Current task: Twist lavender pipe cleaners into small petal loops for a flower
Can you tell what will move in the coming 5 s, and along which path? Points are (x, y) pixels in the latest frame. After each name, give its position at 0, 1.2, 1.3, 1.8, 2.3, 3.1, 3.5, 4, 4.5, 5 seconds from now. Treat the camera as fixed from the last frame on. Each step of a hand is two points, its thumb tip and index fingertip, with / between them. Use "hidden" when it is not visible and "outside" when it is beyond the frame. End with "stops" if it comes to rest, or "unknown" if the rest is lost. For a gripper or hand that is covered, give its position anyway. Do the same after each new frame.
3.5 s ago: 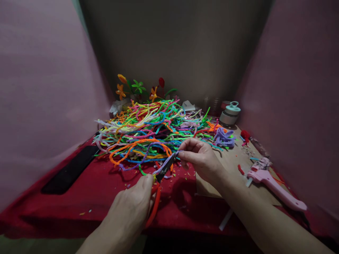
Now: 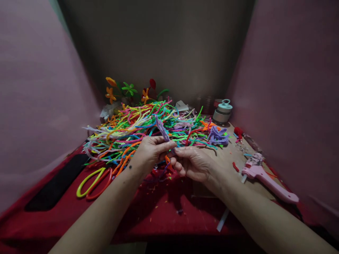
lavender pipe cleaner piece: (165, 134) (170, 138) (169, 137) (170, 138) (180, 135) (177, 136) (172, 141) (175, 146) (168, 146) (167, 154)
left hand: (178, 144)/(175, 147) (176, 144)/(173, 147) (176, 144)/(174, 146) (175, 146)/(173, 147) (184, 154)/(182, 154) (182, 157)/(183, 160) (176, 149)/(173, 150) (171, 152)/(176, 152) (171, 159)/(167, 164) (170, 151)/(170, 148)
right hand: (175, 151)/(173, 155) (172, 155)/(175, 157) (172, 154)/(175, 157) (173, 154)/(173, 155) (179, 144)/(180, 146) (178, 147)/(179, 147) (175, 151)/(180, 155) (175, 154)/(177, 158) (174, 157)/(172, 162) (175, 151)/(174, 154)

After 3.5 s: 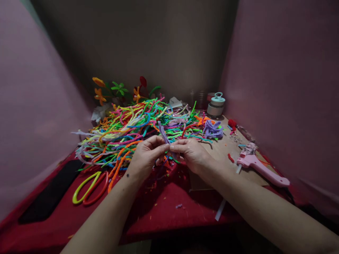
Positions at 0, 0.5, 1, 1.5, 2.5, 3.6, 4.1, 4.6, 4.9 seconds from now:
lavender pipe cleaner piece: (165, 138) (169, 143) (162, 144) (160, 152) (167, 147) stops
left hand: (169, 146)/(167, 147) (165, 150)/(171, 149) (165, 156)/(162, 162) (163, 149)/(162, 145) (168, 150)/(164, 153) (169, 152)/(165, 155) stops
right hand: (169, 148)/(174, 151) (169, 151)/(172, 155) (169, 154)/(167, 159) (168, 148)/(168, 151) (170, 151)/(170, 157) (170, 152)/(170, 158) stops

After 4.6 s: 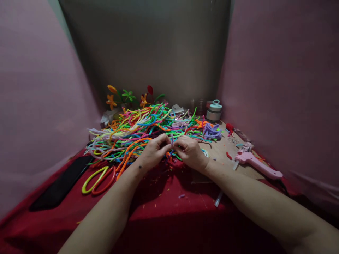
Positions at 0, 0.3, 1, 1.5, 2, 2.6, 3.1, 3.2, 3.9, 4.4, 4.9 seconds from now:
lavender pipe cleaner piece: (172, 142) (173, 142) (172, 142) (173, 140) (171, 139) (167, 140) (170, 145) (171, 144) (174, 138) (168, 136) (176, 142)
left hand: (172, 146)/(170, 148) (173, 146)/(170, 149) (173, 145)/(170, 148) (173, 143)/(170, 146) (172, 142)/(170, 146) (168, 142)/(164, 148) (170, 140)/(167, 145) (171, 140)/(168, 145) (173, 133)/(170, 138) (168, 132)/(166, 135) (175, 137)/(173, 140)
right hand: (174, 146)/(175, 151) (174, 146)/(176, 152) (174, 146)/(174, 150) (171, 146)/(174, 149) (171, 144)/(173, 149) (171, 140)/(167, 141) (172, 149)/(171, 153) (173, 149)/(172, 153) (173, 145)/(172, 145) (187, 129)/(183, 128) (181, 139)/(184, 146)

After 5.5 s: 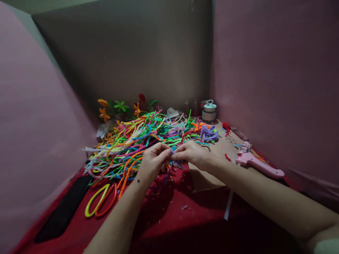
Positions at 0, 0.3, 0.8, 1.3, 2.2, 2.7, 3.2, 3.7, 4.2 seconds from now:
lavender pipe cleaner piece: (173, 154) (173, 154) (174, 152) (179, 146) (176, 148) stops
left hand: (172, 150)/(170, 153) (172, 151)/(170, 153) (169, 147)/(168, 151) (179, 156)/(180, 156) (178, 155)/(178, 162) (173, 153)/(173, 148) (175, 156)/(178, 157) (177, 158)/(176, 159) (175, 160)/(177, 161)
right hand: (171, 158)/(177, 164) (170, 160)/(177, 166) (172, 156)/(176, 159) (176, 151)/(179, 152) (177, 147)/(179, 151) (180, 147)/(184, 150) (177, 150)/(181, 153) (178, 150)/(179, 154) (177, 152)/(177, 157)

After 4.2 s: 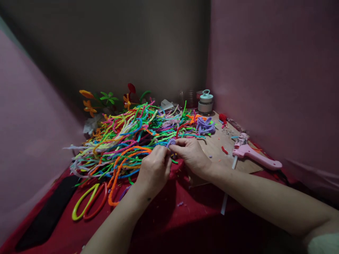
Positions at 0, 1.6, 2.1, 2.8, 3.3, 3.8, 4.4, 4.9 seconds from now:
left hand: (169, 156)/(171, 157) (173, 153)/(170, 153) (174, 158)/(170, 160) (172, 154)/(172, 158) (169, 152)/(168, 153) (168, 149)/(167, 152) (171, 151)/(170, 153) (172, 151)/(169, 150)
right hand: (171, 147)/(171, 152) (172, 143)/(173, 145) (173, 142)/(176, 145) (171, 144)/(174, 149) (170, 147)/(172, 151) (170, 151)/(172, 150) (171, 146)/(174, 148) (171, 146)/(172, 151)

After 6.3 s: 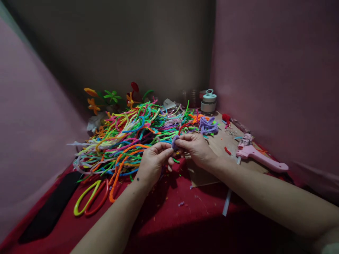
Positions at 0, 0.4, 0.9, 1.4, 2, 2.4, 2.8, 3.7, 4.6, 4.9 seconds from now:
lavender pipe cleaner piece: (175, 143) (176, 144) (176, 143) (176, 142) (175, 142) (175, 143) (172, 152) (172, 158) (172, 155) (169, 144)
left hand: (175, 149)/(173, 149) (178, 151)/(175, 152) (179, 151)/(175, 152) (175, 151)/(174, 151) (176, 153)/(174, 153) (174, 151)/(171, 147) (173, 151)/(173, 153) (171, 156)/(171, 156) (171, 153)/(170, 158) (169, 145)/(168, 149)
right hand: (175, 141)/(177, 147) (176, 144)/(176, 148) (177, 144)/(177, 149) (175, 147)/(174, 150) (174, 150)/(176, 149) (173, 150)/(177, 152) (171, 159)/(173, 161) (173, 162)/(175, 164) (170, 160)/(176, 167) (169, 152)/(176, 155)

